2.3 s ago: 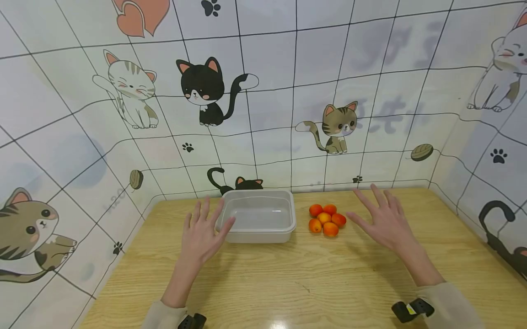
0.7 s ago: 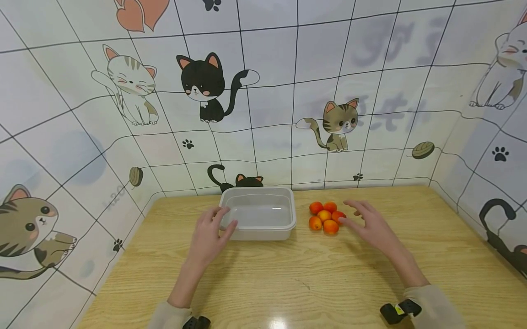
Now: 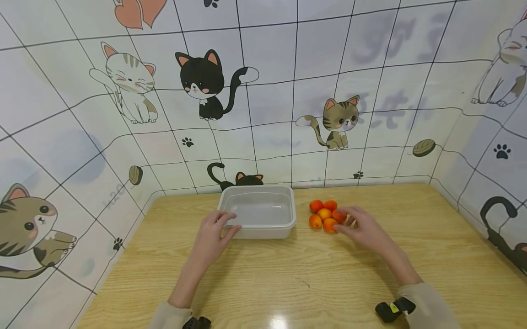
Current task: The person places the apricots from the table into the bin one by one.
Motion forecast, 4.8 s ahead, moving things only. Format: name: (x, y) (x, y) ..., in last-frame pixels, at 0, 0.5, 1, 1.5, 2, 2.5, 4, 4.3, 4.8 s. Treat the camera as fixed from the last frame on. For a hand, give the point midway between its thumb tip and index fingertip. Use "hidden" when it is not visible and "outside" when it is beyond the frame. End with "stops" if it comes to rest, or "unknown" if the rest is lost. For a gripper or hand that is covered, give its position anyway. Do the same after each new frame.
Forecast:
orange-red apricot: (330, 225) (330, 225) (330, 226) (330, 228) (329, 223) (329, 217) (296, 205) (289, 206) (284, 213)
right hand: (338, 221) (333, 226) (331, 228) (331, 229) (333, 225) (332, 219) (299, 208) (292, 209) (285, 215)

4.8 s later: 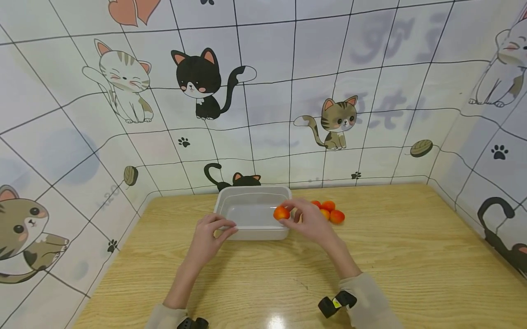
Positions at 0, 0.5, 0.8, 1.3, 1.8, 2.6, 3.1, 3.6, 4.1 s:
orange-red apricot: (282, 214) (276, 224) stops
right hand: (283, 216) (284, 217) (289, 216) (300, 208) (314, 203) (333, 200) (340, 205) (340, 212) (339, 216)

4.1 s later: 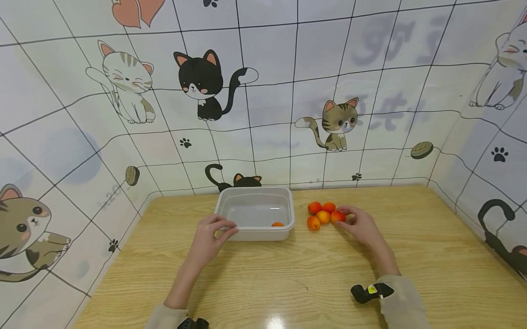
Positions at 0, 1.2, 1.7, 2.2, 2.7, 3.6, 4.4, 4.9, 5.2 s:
orange-red apricot: (338, 217) (335, 207) (326, 203) (313, 202) (297, 207) (279, 221) stops
right hand: (339, 217) (338, 206) (327, 203) (315, 204) (299, 209) (282, 218) (292, 212) (302, 206) (310, 204)

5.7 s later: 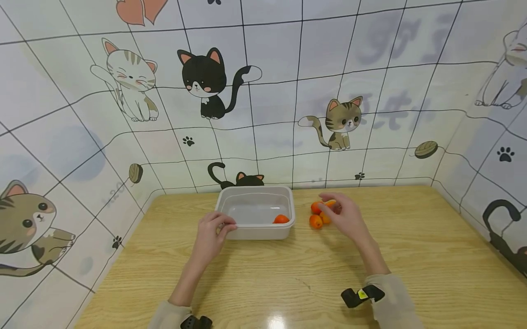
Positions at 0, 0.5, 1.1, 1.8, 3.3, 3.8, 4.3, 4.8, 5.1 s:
yellow-orange apricot: (325, 218) (325, 218) (325, 218) (325, 217) (326, 207) (319, 204) (308, 204) (295, 205) (288, 206)
right hand: (321, 202) (326, 206) (328, 212) (326, 219) (327, 208) (321, 205) (310, 205) (296, 207) (289, 207)

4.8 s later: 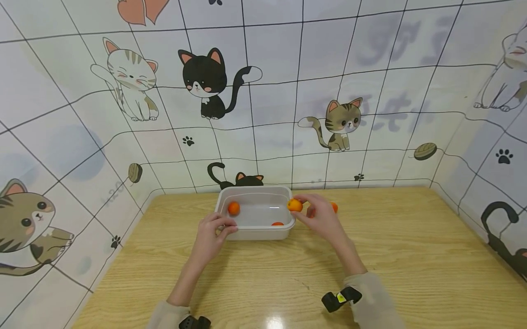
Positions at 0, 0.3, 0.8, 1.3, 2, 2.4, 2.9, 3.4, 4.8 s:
yellow-orange apricot: (295, 206) (288, 207) (280, 212) stops
right hand: (296, 207) (289, 208) (286, 208) (290, 209) (301, 207) (309, 208) (316, 213) (316, 221) (316, 224)

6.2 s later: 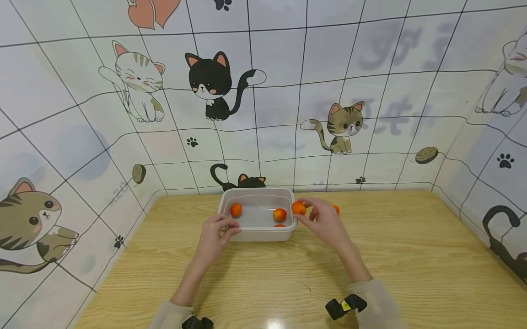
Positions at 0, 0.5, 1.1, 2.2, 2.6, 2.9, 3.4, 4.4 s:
orange apricot: (299, 208) (260, 211) stops
right hand: (299, 210) (289, 210) (288, 210) (317, 201) (326, 201) (330, 203) (332, 207) (334, 211)

